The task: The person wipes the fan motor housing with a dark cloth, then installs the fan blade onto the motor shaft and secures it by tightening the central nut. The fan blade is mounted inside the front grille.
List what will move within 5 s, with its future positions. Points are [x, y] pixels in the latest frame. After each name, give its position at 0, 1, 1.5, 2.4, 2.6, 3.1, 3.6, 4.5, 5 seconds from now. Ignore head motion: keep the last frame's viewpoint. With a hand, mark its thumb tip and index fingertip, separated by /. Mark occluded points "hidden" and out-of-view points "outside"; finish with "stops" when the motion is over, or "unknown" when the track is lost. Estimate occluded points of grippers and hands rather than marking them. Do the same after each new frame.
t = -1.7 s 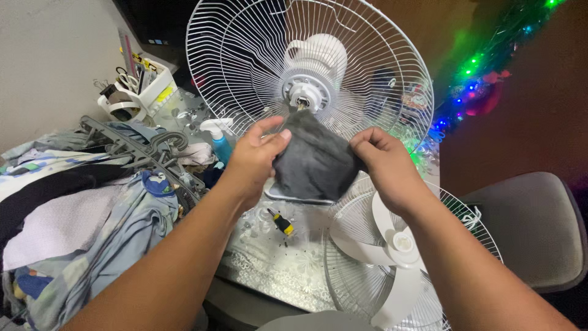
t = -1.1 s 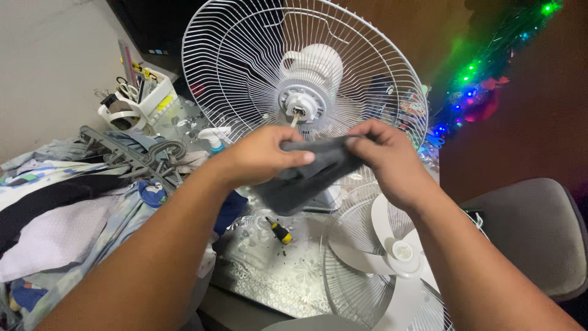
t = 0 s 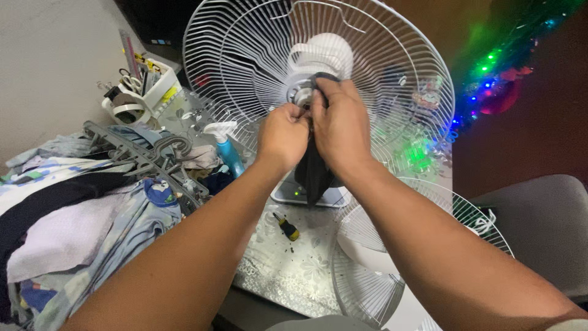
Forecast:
dark gray cloth: [314, 170] [311, 159] [284, 189] [323, 196] [301, 194] [305, 132] [300, 207] [271, 213] [268, 223]
white plastic fan blade: [390, 260] [390, 260] [390, 260] [390, 260] [390, 260] [390, 260] [390, 260] [414, 252] [420, 252]
left hand: [308, 115]/[305, 117] [308, 113]/[305, 118] [307, 112]/[305, 117] [314, 168]/[315, 152] [289, 151]/[291, 142] [288, 145]/[289, 133] [299, 190]/[307, 172] [311, 230]/[311, 217] [353, 245]/[354, 232]
right hand: [317, 94]/[320, 81] [335, 118]/[338, 111] [295, 118]/[283, 114] [341, 163]/[324, 150] [324, 141]/[316, 124] [311, 100]/[311, 70] [304, 190]/[297, 180] [410, 252]/[416, 232] [422, 249]/[422, 242]

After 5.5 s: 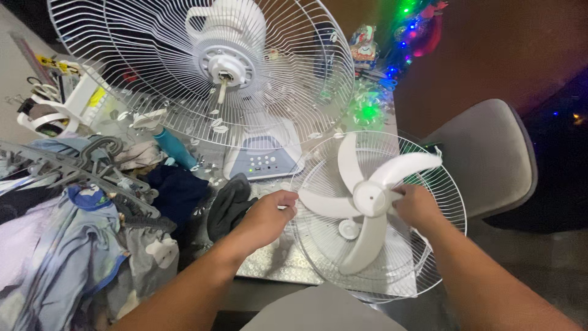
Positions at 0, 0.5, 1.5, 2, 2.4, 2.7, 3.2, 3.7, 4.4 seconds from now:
white plastic fan blade: [370, 199] [380, 183] [321, 150] [238, 148] [194, 160] [166, 167] [167, 139] [180, 117] [193, 106]
left hand: [295, 209]/[297, 197] [320, 196]/[323, 184] [183, 181]/[187, 171] [239, 150]/[229, 141] [191, 145]/[205, 132] [165, 148]/[189, 138] [160, 128]/[178, 124] [160, 112]/[176, 110] [155, 102]/[191, 112]
right hand: [394, 204]/[393, 194] [404, 183]/[406, 184] [354, 144]/[355, 145] [290, 162]/[283, 141] [263, 191]/[249, 174] [313, 95]/[351, 53] [312, 71]/[306, 58] [306, 84]/[305, 70] [309, 90]/[308, 72]

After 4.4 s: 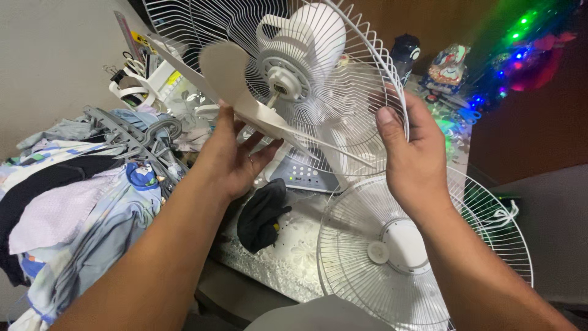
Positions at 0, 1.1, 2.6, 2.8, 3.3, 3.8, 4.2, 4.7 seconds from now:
white plastic fan blade: [257, 114] [262, 109] [265, 108] [268, 108] [277, 105] [283, 101] [275, 98] [272, 99]
white fan with motor housing and rear grille: [289, 74] [295, 72] [295, 72] [295, 72] [295, 72] [295, 72] [295, 72] [281, 66]
left hand: [224, 99]/[254, 110] [240, 108]/[265, 114] [258, 120]/[258, 125] [263, 120]/[257, 123] [280, 112]/[272, 112] [281, 106]/[275, 112] [272, 103]/[281, 114] [274, 108]/[272, 111]
right hand: [381, 114]/[384, 92] [316, 168]/[320, 149] [285, 133]/[267, 141] [298, 143]/[280, 152] [323, 171]/[311, 173] [334, 187]/[323, 188] [320, 188]/[311, 188] [320, 174]/[315, 170]

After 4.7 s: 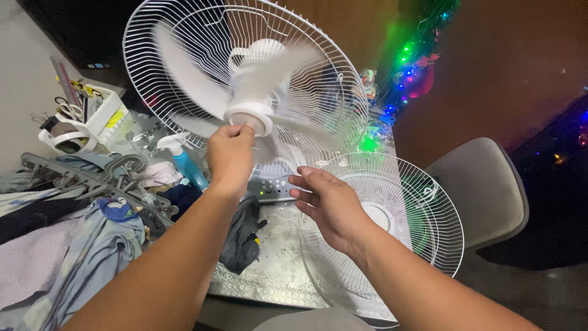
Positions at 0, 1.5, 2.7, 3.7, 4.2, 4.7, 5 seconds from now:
white plastic fan blade: [249, 118] [264, 121] [268, 123] [263, 116] stops
white plastic blade nut: hidden hidden [278, 146] [268, 126] stops
white fan with motor housing and rear grille: [256, 87] [268, 89] stops
left hand: [250, 126]/[247, 129] [273, 134]/[273, 138] [247, 149]/[239, 145] [252, 140]/[257, 140] [253, 139]/[259, 128] [228, 129]/[227, 128] [228, 126]/[229, 128]
right hand: [307, 174]/[300, 172] [339, 226]/[336, 214] [273, 154]/[286, 145] [270, 125]/[275, 135] [264, 129]/[275, 131] [265, 125]/[271, 137] [270, 123]/[278, 132]

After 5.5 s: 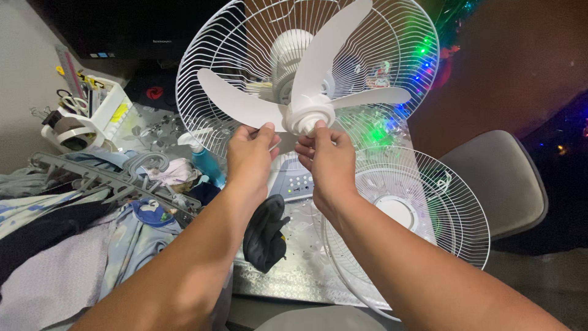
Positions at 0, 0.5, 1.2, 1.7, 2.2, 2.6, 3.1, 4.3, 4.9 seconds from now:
white plastic blade nut: [313, 122] [313, 124] [315, 121] [318, 119] [316, 124] [316, 123] [314, 121] [340, 130] [340, 134]
left hand: [270, 125]/[269, 127] [271, 126]/[270, 126] [273, 128]/[272, 128] [276, 130]/[274, 129] [276, 134]/[275, 132] [282, 140]/[275, 139] [238, 155]/[210, 154] [281, 204]/[275, 203] [332, 138]/[336, 140]
right hand: [322, 123]/[315, 134] [325, 124]/[309, 137] [317, 122]/[303, 134] [314, 120]/[325, 120] [329, 120]/[320, 132] [323, 125]/[324, 133] [316, 125]/[322, 132] [344, 131]/[344, 126] [343, 143]/[347, 131]

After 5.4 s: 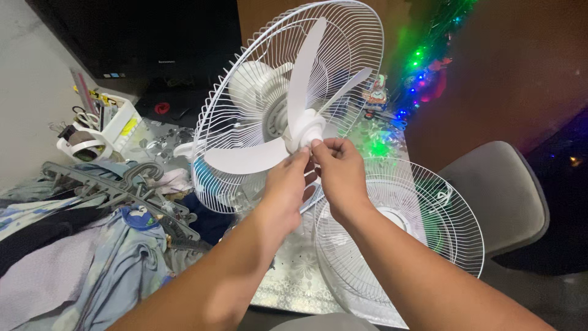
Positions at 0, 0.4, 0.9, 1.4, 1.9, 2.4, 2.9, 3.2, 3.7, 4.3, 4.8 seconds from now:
left hand: [304, 151]/[312, 155] [285, 159]/[277, 157] [282, 155]/[285, 156] [281, 155]/[286, 158] [284, 157]/[288, 158] [284, 157]/[287, 156] [283, 157]/[288, 160] [283, 157]/[289, 159] [291, 157]/[299, 161] [301, 149]/[310, 155] [299, 146]/[306, 146]
right hand: [316, 140]/[319, 145] [322, 137]/[316, 148] [309, 146]/[325, 131] [306, 150]/[309, 140] [309, 148]/[322, 132] [313, 145]/[323, 135] [308, 146]/[319, 138] [307, 150]/[319, 141] [304, 153]/[315, 139] [315, 144]/[315, 147] [311, 151]/[314, 140]

